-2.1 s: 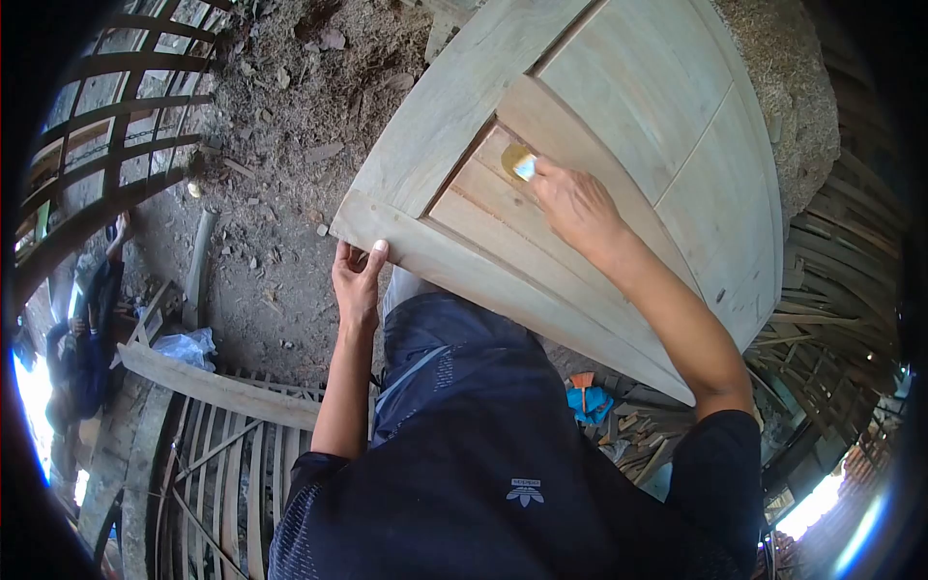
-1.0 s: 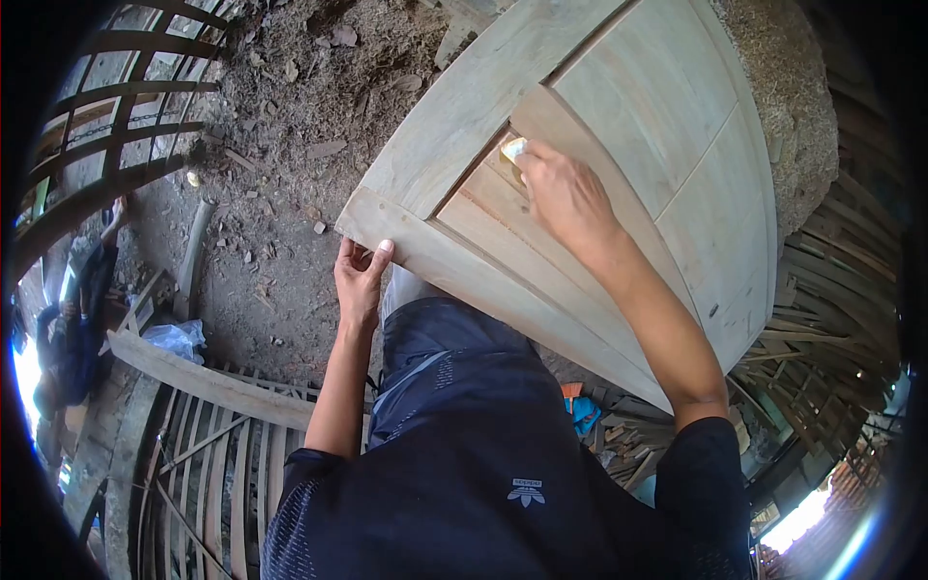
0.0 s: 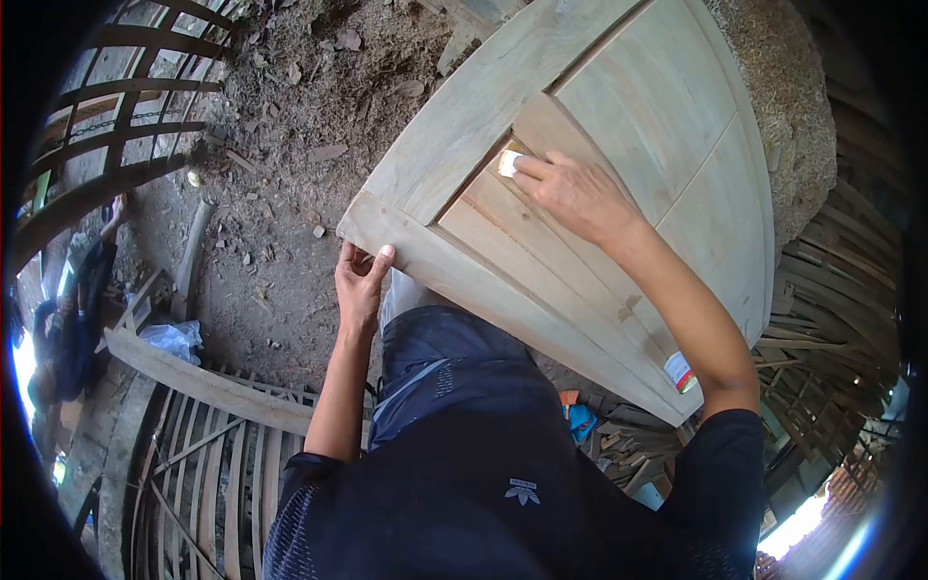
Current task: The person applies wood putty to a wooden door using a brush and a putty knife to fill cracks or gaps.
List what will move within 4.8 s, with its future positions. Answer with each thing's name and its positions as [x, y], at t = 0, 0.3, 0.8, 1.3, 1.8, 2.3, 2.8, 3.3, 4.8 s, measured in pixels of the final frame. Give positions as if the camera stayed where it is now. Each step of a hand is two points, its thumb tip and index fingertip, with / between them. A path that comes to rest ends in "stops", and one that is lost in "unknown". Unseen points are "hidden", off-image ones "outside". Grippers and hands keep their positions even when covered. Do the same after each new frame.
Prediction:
small metal putty knife: [512, 164] [528, 161] [509, 163] [534, 162] [509, 157] [525, 186] [535, 84] [542, 132] [516, 156]
right hand: [550, 184]/[532, 176] [570, 175]/[555, 166] [550, 177]/[550, 176] [565, 179]/[544, 169] [535, 176]/[533, 173] [546, 193]/[538, 184] [508, 146]/[505, 149] [579, 133]/[555, 135] [556, 176]/[531, 164]

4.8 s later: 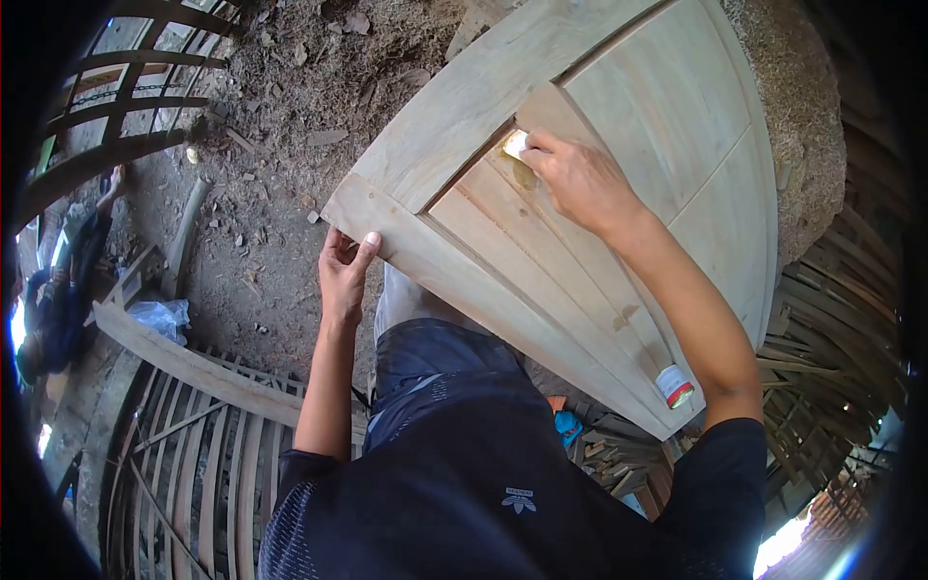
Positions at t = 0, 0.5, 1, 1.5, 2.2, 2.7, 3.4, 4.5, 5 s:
small metal putty knife: [518, 145] [541, 192] [520, 164] [538, 175] [537, 169] [527, 165] [528, 162] [563, 193] [528, 166]
right hand: [559, 170]/[533, 155] [560, 199]/[556, 203] [543, 192]/[537, 186] [569, 206]/[553, 191] [569, 201]/[562, 198] [551, 190]/[538, 178] [558, 187]/[548, 179] [602, 218]/[583, 209] [557, 185]/[553, 185]

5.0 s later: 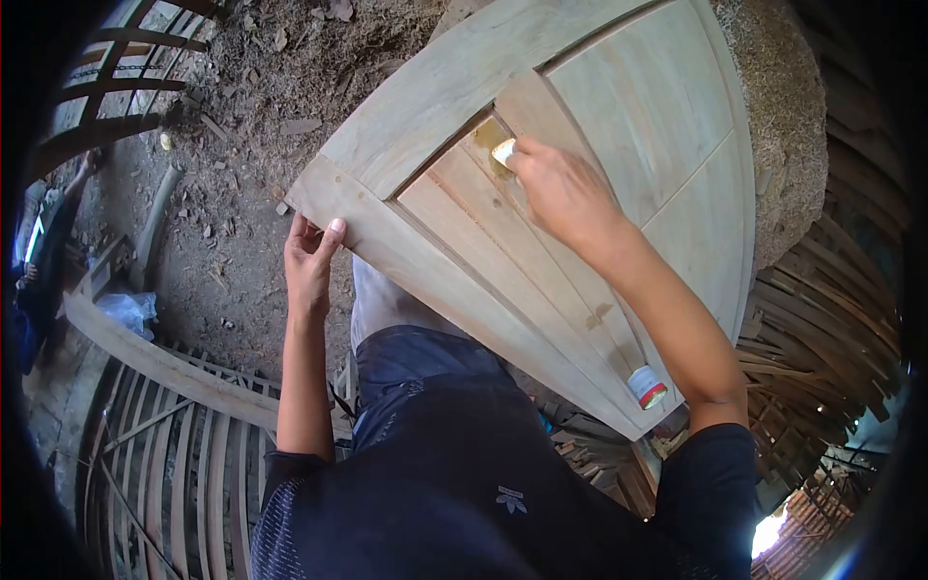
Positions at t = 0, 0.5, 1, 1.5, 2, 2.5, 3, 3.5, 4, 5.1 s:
small metal putty knife: [506, 152] [529, 131] [544, 172] [523, 158] [527, 160] [558, 214] [541, 183] [496, 131] [488, 134] [517, 156]
right hand: [536, 173]/[531, 174] [553, 147]/[535, 125] [586, 190]/[559, 177] [548, 184]/[542, 181] [557, 189]/[529, 171] [584, 216]/[563, 206] [586, 214]/[558, 200] [536, 163]/[523, 160] [500, 162]/[492, 146] [558, 192]/[534, 176]

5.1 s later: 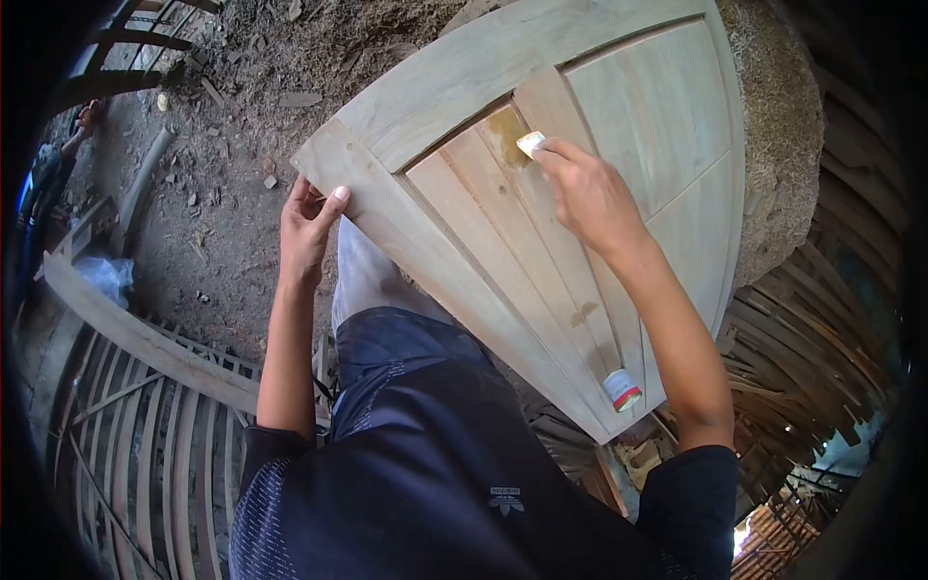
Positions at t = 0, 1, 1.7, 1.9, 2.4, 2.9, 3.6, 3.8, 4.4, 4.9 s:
small metal putty knife: [532, 145] [514, 234] [563, 363] [536, 369] [568, 401] [561, 402] [543, 369] [534, 353] [389, 196] [367, 139]
left hand: [345, 190]/[332, 163] [346, 188]/[333, 167] [347, 183]/[339, 172] [359, 175]/[339, 167] [411, 297]/[395, 259] [323, 425]/[318, 411] [400, 352]/[386, 315] [348, 277]/[321, 243] [294, 189]/[334, 166] [291, 196]/[345, 170]
right hand: [568, 184]/[546, 166] [534, 250]/[521, 235] [549, 362]/[544, 338] [531, 374]/[532, 347] [577, 396]/[574, 377] [562, 398]/[562, 379] [540, 364]/[536, 339] [527, 349]/[524, 317] [414, 219]/[403, 194] [396, 168]/[387, 155]

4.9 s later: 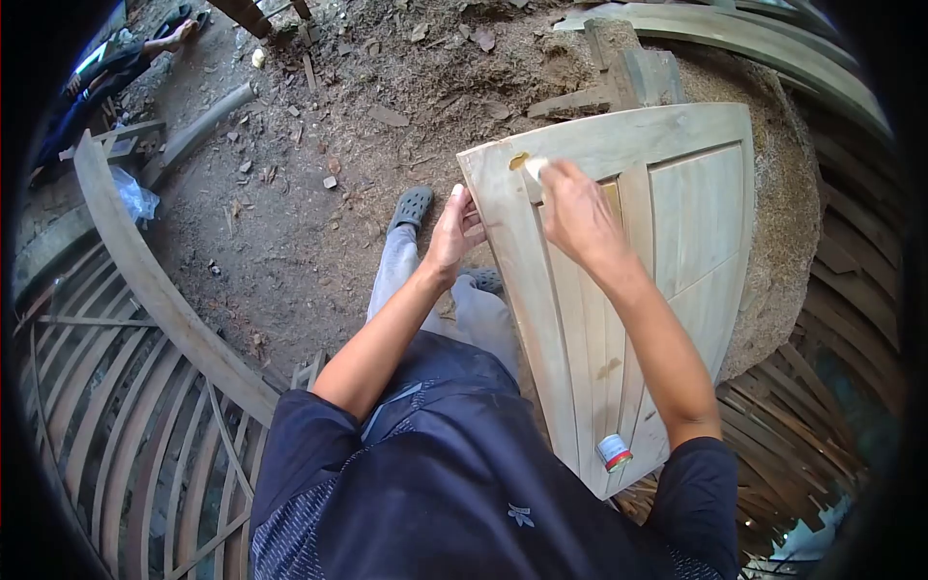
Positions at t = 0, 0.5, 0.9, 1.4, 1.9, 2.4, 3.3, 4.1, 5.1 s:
small metal putty knife: [538, 170] [520, 170] [512, 191] [521, 171] [524, 167] [516, 211] [534, 200] [530, 160] [533, 210]
right hand: [555, 199]/[546, 188] [535, 197]/[529, 189] [525, 190]/[520, 187] [520, 174]/[518, 162] [536, 201]/[526, 185] [528, 224]/[529, 217] [553, 220]/[545, 209] [535, 163]/[537, 166] [549, 224]/[542, 212]

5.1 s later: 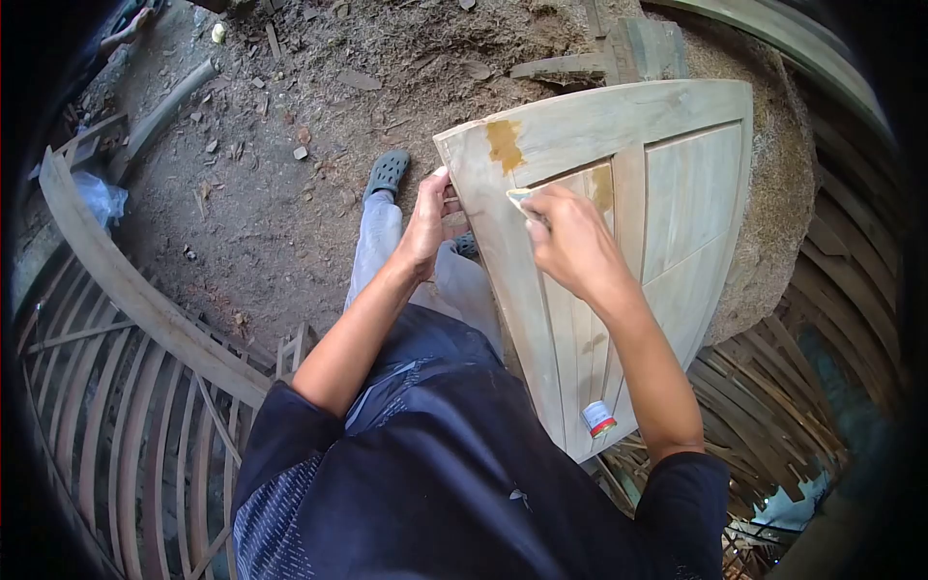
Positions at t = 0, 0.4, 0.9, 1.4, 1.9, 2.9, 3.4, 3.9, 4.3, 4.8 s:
small metal putty knife: [522, 203] [538, 180] [517, 229] [503, 222] [529, 191] [534, 208] [520, 185] [504, 220] [498, 249] [478, 222]
left hand: [442, 167]/[473, 174] [444, 168]/[474, 175] [443, 171]/[472, 175] [442, 168]/[470, 172] [446, 171]/[473, 177] [449, 169]/[475, 176] [445, 168]/[470, 174] [427, 160]/[465, 171] stops
right hand: [539, 220]/[531, 204] [535, 203]/[530, 188] [527, 248]/[520, 230] [510, 246]/[503, 224] [529, 205]/[531, 188] [545, 219]/[544, 203] [538, 213]/[526, 192] [521, 248]/[510, 227] [516, 269]/[506, 247] [496, 262]/[487, 246]

